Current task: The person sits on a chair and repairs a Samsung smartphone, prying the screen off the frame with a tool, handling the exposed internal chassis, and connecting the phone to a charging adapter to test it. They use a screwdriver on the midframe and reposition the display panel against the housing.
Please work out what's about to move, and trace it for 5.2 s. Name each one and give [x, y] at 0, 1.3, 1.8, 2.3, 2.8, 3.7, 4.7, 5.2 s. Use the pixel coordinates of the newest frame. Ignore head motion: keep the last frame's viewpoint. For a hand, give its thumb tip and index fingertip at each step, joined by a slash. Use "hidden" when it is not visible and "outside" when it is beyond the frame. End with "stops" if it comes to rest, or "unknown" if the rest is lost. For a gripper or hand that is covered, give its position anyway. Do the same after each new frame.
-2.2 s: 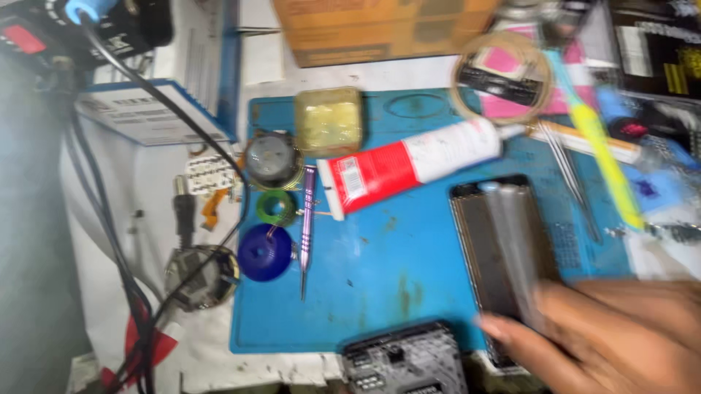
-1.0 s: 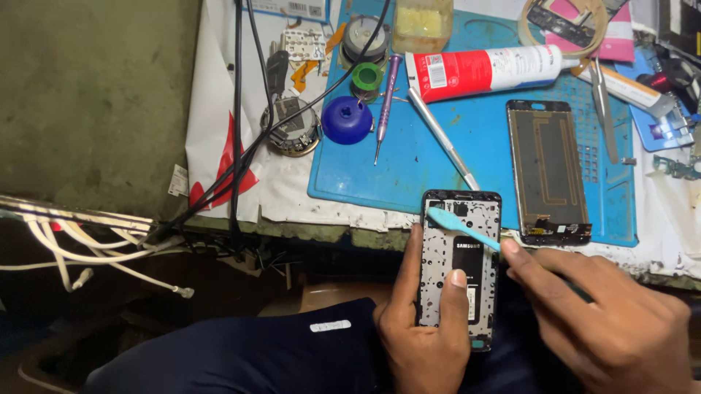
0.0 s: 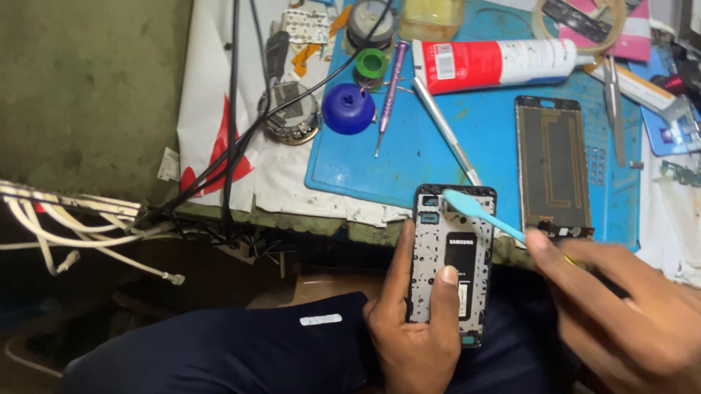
Samsung phone chassis: [450, 266] outside outside outside outside outside outside outside
blue and yellow toothbrush: [532, 241] [580, 151] stops
white charging cable: [112, 254] [112, 254] [112, 254] [88, 264] [80, 266] [147, 273] [69, 298] [94, 281]
left hand: [448, 273]/[411, 222] outside/[407, 336] outside outside outside outside outside outside
right hand: [551, 290]/[520, 236] [527, 179]/[531, 154] [25, 323]/outside outside/[13, 250] outside [113, 281]/[118, 265] outside [5, 292]/[0, 268]

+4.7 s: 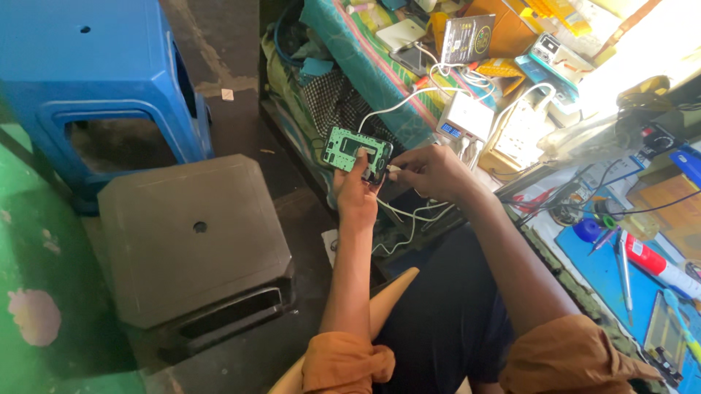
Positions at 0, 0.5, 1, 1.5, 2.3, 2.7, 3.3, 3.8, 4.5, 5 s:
Samsung phone chassis: [357, 154] [357, 154] [350, 154] [350, 154] [351, 156] [349, 148] [359, 156] [372, 158] [384, 166] [377, 170]
white charging cable: [422, 199] [424, 202] [418, 206] [417, 208] [416, 210] [418, 196] [417, 204] [419, 210] [427, 215] [424, 213]
left hand: [361, 154]/[356, 150] [367, 153]/[351, 147] [358, 153]/[346, 149] [361, 152]/[345, 149] [370, 158]/[348, 147] [371, 156]/[348, 144] [362, 154]/[356, 144] [373, 156]/[371, 145] [376, 155]/[380, 151] [362, 152]/[365, 148]
right hand: [395, 176]/[393, 165] [399, 176]/[400, 167] [392, 175]/[393, 165] [392, 175]/[394, 164] [398, 171]/[394, 169] [391, 158]/[393, 154] [389, 168]/[393, 167] [391, 163]/[393, 150] [388, 154]/[395, 147] [384, 166]/[387, 151]

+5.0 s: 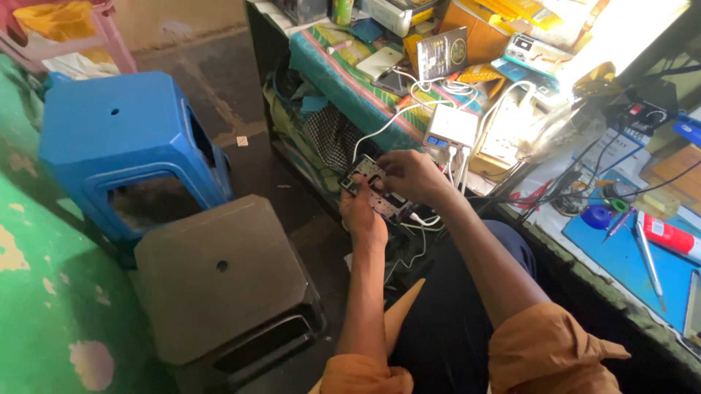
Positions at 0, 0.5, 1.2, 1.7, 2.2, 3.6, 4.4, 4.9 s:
Samsung phone chassis: [376, 188] [363, 185] [350, 176] stops
white charging cable: [427, 222] [420, 219] [413, 208] [413, 207] [408, 205] [409, 222] stops
left hand: [358, 174]/[361, 170] [358, 174]/[352, 166] [363, 173]/[356, 166] [363, 174]/[355, 164] [360, 175]/[348, 164] [369, 175]/[357, 164] [365, 176]/[358, 167] [372, 177]/[362, 170]
right hand: [379, 184]/[381, 169] [380, 192]/[383, 180] [380, 187]/[382, 172] [377, 189]/[383, 167] [380, 173]/[401, 178] [381, 188]/[392, 189] stops

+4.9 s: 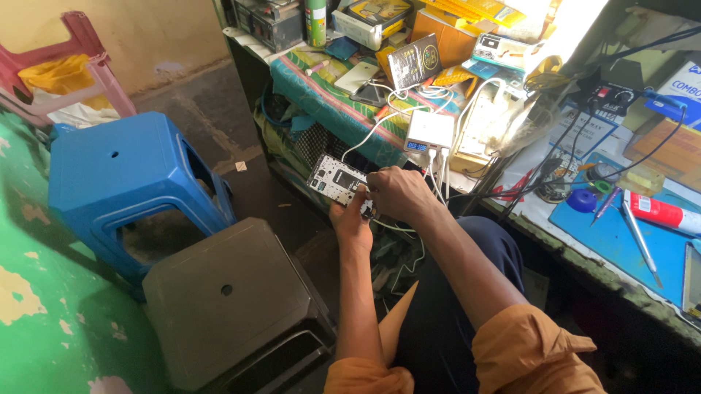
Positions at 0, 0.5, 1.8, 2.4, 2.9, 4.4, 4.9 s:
Samsung phone chassis: [344, 184] [346, 186] [324, 205] [334, 190] stops
left hand: [362, 184]/[352, 178] [360, 186]/[345, 176] [326, 190]/[327, 183] [341, 180]/[329, 168] [340, 182]/[333, 172] stops
right hand: [373, 195]/[380, 193] [381, 205]/[396, 195] [378, 201]/[376, 191] [390, 209]/[380, 197] [383, 197]/[370, 193] [379, 197]/[371, 194] [378, 194]/[371, 193]

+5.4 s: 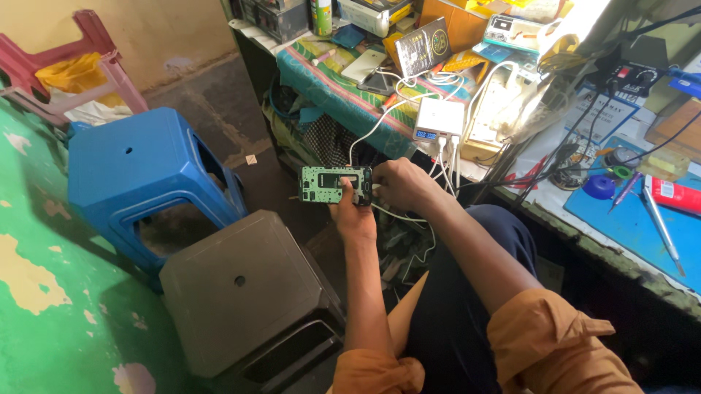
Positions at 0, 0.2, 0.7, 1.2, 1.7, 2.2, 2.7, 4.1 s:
Samsung phone chassis: [335, 185] [336, 185] [335, 185] [354, 177] [653, 324] [632, 358] [642, 365] [654, 331]
white charging cable: [405, 217] [405, 217] [403, 214] [428, 205] stops
left hand: [346, 179]/[338, 169] [345, 179]/[338, 170] [343, 178]/[335, 170] [378, 191]/[353, 165] [669, 347]/[661, 313] [654, 383]/[634, 352] [650, 367]/[635, 349] [660, 335]/[639, 298]
right hand: [377, 194]/[375, 184] [377, 194]/[375, 184] [384, 194]/[380, 183] [449, 228]/[444, 205] outside [682, 371]/[686, 357] [674, 373]/[699, 365] outside

